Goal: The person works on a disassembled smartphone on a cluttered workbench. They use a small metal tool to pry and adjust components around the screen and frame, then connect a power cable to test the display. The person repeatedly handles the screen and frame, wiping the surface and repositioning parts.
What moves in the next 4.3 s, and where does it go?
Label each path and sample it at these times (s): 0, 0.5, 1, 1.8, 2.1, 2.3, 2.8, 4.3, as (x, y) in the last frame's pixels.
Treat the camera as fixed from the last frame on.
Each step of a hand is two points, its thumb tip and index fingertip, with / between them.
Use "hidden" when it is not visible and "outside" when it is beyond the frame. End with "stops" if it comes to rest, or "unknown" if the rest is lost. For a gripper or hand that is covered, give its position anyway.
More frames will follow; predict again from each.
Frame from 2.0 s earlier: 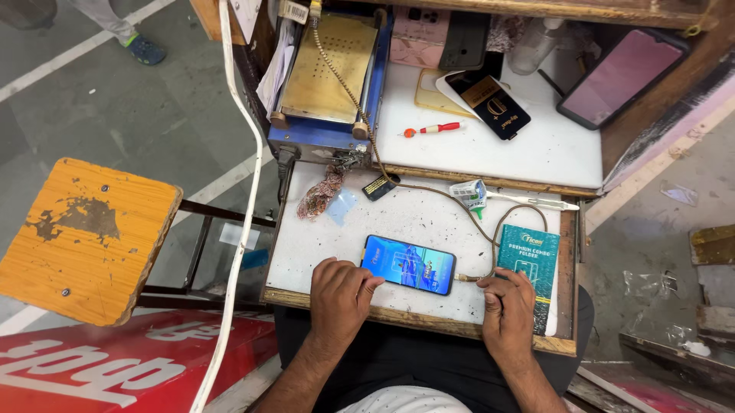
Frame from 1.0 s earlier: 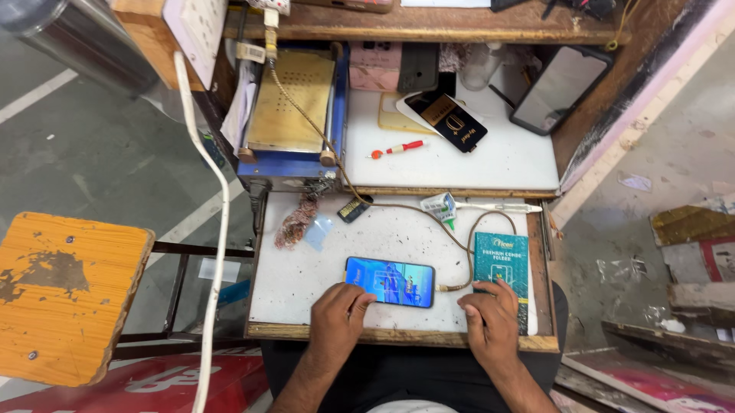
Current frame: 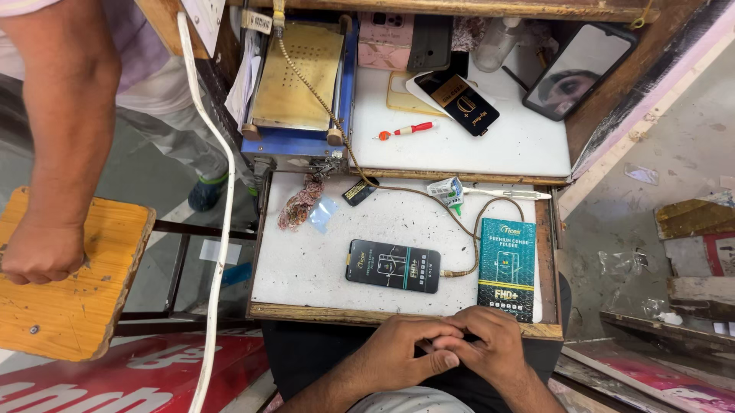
left hand: (457, 361)/(460, 335) (440, 364)/(449, 358) (454, 382)/(456, 342) (418, 311)/(403, 270) (414, 315)/(398, 270) (401, 302)/(379, 263) (389, 286)/(360, 252) (428, 312)/(420, 309)
right hand: (438, 341)/(452, 323) (451, 362)/(442, 338) (433, 353)/(450, 332) (453, 292)/(453, 266) (449, 295)/(451, 269) (451, 294)/(452, 270) (455, 295)/(457, 273) (464, 289)/(464, 277)

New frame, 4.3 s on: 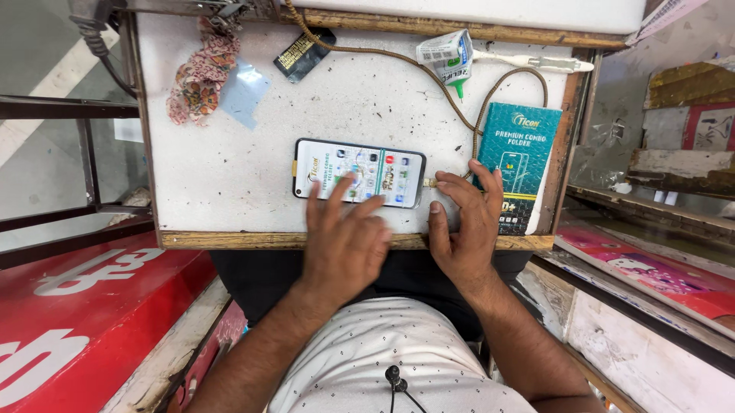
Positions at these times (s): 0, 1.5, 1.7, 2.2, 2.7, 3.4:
smartphone display panel with green back: (358, 174) (361, 171) (363, 169) (316, 172) (292, 174) (287, 174)
smartphone body frame: hidden hidden hidden (395, 176) (370, 178) (356, 174)
left hand: (391, 231)/(380, 226) (331, 204)/(345, 140) (331, 200)/(349, 140) (291, 209)/(280, 129) (271, 204)/(257, 122) (272, 206)/(261, 133)
right hand: (437, 200)/(439, 186) (395, 209)/(394, 164) (396, 209)/(394, 165) (397, 204)/(409, 141) (389, 220)/(384, 148) (354, 212)/(326, 144)

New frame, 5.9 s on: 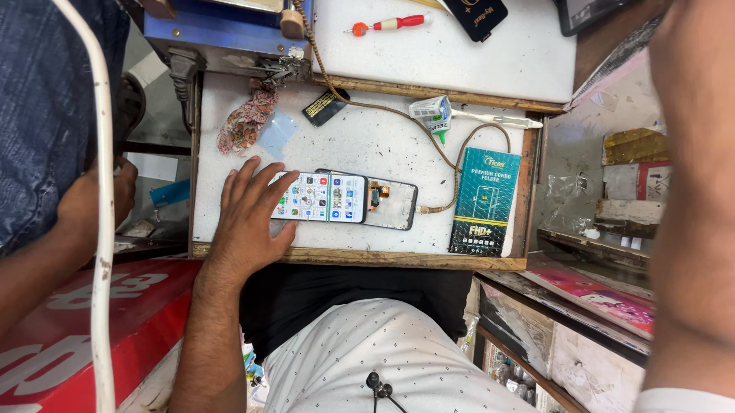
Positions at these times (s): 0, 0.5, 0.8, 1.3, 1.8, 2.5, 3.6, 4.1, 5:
smartphone display panel with green back: (315, 196) (333, 204) (358, 211) (448, 229) (453, 227) (451, 229) (432, 227) (434, 227) (446, 230)
smartphone body frame: (377, 202) (376, 198) (345, 196) (363, 203) stops
pink patterned cloth rag: (246, 119) (246, 119) (246, 119) (246, 119) (246, 119) (303, 179) hidden (308, 168) (313, 217)
left hand: (293, 226)/(295, 172) (311, 238)/(316, 179) (348, 254)/(361, 181) (279, 206)/(268, 186) (301, 166)/(298, 166) (306, 187)/(300, 177) (321, 175)/(307, 164) (306, 169)/(302, 166) (316, 224)/(309, 216)
right hand: (686, 36)/(680, 26) (388, 244)/(392, 189) (369, 242)/(380, 174) (402, 243)/(435, 186) (403, 244)/(437, 187) (402, 241)/(443, 183) (399, 236)/(433, 184) stops

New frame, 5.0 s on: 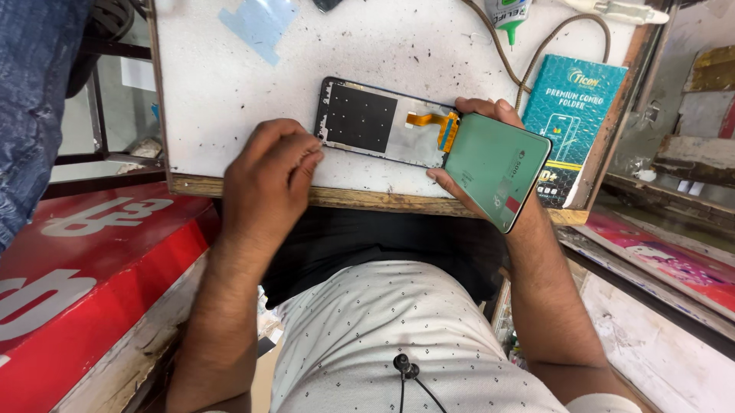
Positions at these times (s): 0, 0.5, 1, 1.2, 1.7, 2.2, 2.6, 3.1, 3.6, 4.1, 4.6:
pink patterned cloth rag: (318, 145) hidden hidden hidden hidden hidden hidden hidden hidden (202, 89) (216, 107)
left hand: (323, 154)/(313, 143) (368, 168)/(375, 148) (356, 163)/(361, 145) (389, 174)/(397, 154) (381, 170)/(390, 153) (373, 167)/(385, 149) (384, 171)/(395, 153) (370, 163)/(379, 146) (351, 169)/(356, 153) (247, 115)/(240, 93) (372, 169)/(378, 152)
right hand: (428, 173)/(496, 99) (432, 171)/(492, 102) (431, 173)/(492, 104) (429, 173)/(488, 101) (432, 174)/(491, 103) (432, 172)/(490, 101) (431, 171)/(487, 99) (430, 169)/(487, 98) (429, 171)/(485, 100) (429, 174)/(486, 99) (426, 171)/(479, 97)

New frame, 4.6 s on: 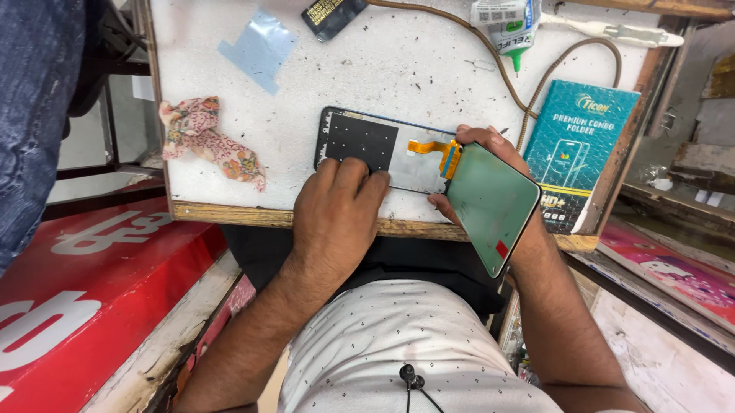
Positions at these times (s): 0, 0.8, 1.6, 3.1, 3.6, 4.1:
smartphone display panel with green back: (491, 205) (487, 199) (493, 202) (510, 212) stops
small metal blade tool: hidden hidden (284, 84) (382, 179) stops
right hand: (429, 195)/(480, 127) (437, 194)/(473, 127) (435, 197)/(488, 125) (434, 192)/(501, 140) stops

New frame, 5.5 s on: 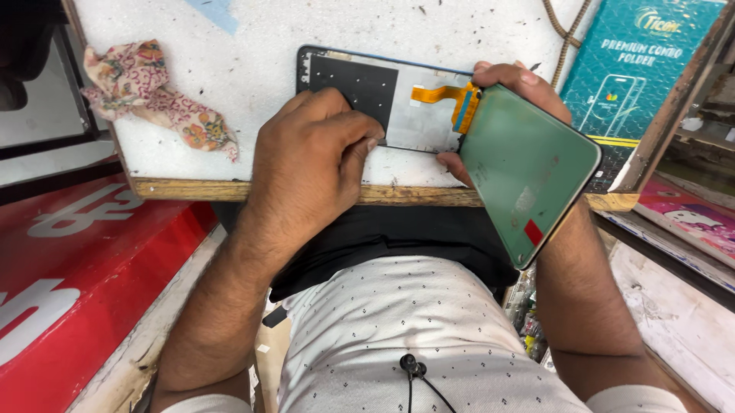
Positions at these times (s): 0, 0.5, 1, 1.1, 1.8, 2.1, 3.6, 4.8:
small metal blade tool: (380, 142) (378, 143) (363, 139) (360, 139) (366, 139) hidden (417, 145) hidden
left hand: (369, 143)/(371, 137) (370, 144)/(372, 138) (349, 142)/(358, 132) (349, 139)/(357, 129) (354, 142)/(362, 132) (380, 145)/(392, 132) (409, 155)/(412, 143) (293, 170)/(285, 164)

